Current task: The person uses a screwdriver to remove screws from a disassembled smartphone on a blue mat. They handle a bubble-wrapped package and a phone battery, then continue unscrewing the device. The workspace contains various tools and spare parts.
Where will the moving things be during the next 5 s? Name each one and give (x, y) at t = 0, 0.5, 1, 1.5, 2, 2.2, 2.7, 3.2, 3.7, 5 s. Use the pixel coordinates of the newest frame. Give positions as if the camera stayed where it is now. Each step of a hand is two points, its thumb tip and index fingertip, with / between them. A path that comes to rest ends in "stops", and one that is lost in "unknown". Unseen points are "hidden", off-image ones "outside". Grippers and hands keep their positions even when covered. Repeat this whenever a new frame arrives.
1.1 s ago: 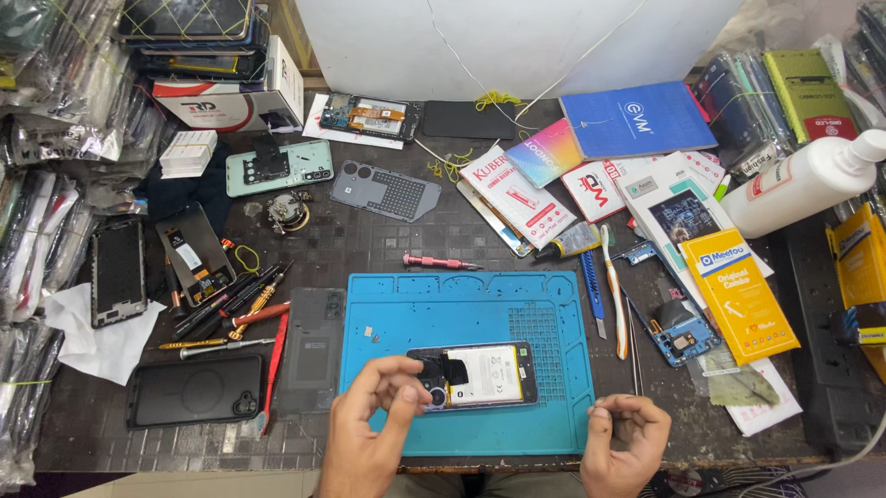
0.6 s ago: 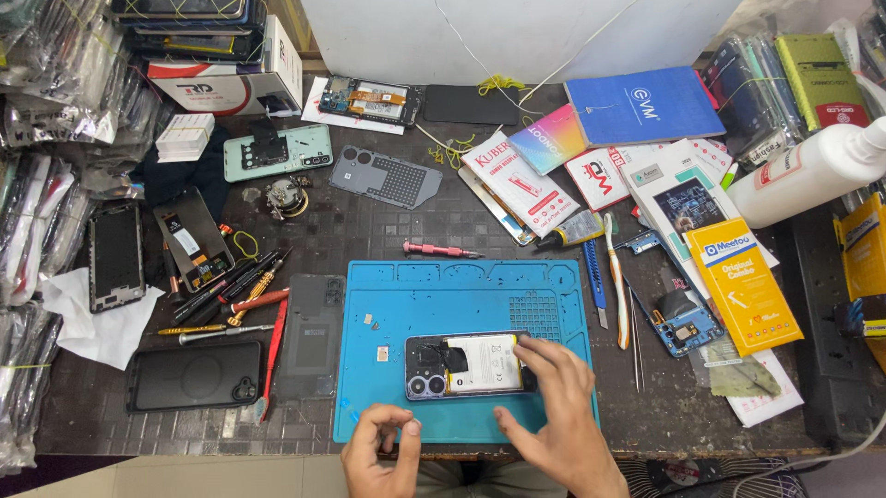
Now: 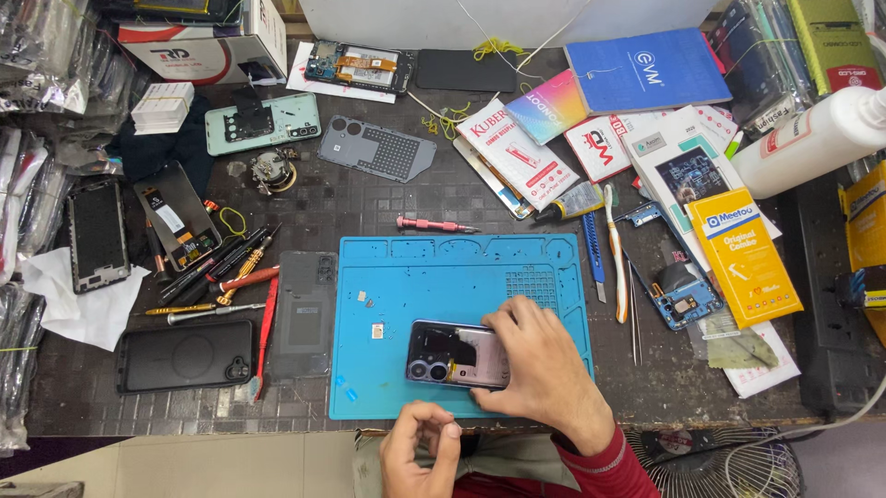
opened smartphone with exposed white battery: (472, 357) (510, 345) (507, 367) (486, 353) (486, 353) (486, 353) (486, 353) (486, 353) (486, 353) (480, 342)
pink precision screwdriver: (435, 224) (435, 224) (435, 224) (435, 224) (435, 224) (430, 228) (499, 204) (475, 219) (471, 222) (571, 335)
left hand: (452, 424)/(445, 423) (497, 407)/(485, 371) (453, 410)/(459, 407) (383, 369)/(382, 365) (446, 383)/(443, 379) (439, 381)/(435, 380) (442, 382)/(437, 379) (443, 382)/(439, 379) (441, 382)/(437, 380) (498, 379)/(486, 333)
right hand: (480, 389)/(491, 321) (526, 372)/(526, 349) (540, 347)/(518, 327) (492, 339)/(475, 323) (452, 238)/(445, 215) (444, 235)/(442, 221) (491, 218)/(494, 204) (467, 236)/(469, 221) (464, 239)/(466, 224) (548, 340)/(615, 304)

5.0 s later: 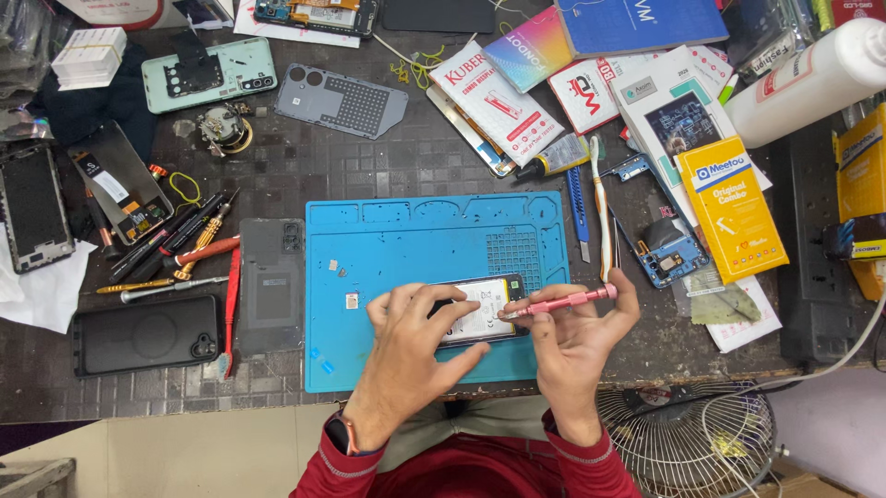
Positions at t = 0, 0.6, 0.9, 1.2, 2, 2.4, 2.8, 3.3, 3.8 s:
pink precision screwdriver: (558, 303) (537, 311) (534, 312) (533, 313) (528, 311) (527, 312) (528, 311) (530, 311) (570, 329)
left hand: (482, 351)/(469, 304) (476, 325)/(469, 319) stops
right hand: (534, 308)/(605, 269) (516, 317)/(581, 282) (510, 320)/(574, 287) (510, 320)/(572, 288) (506, 318)/(565, 289) (505, 318)/(564, 289) (505, 319)/(566, 289) (506, 320)/(570, 286) (544, 326)/(625, 312)

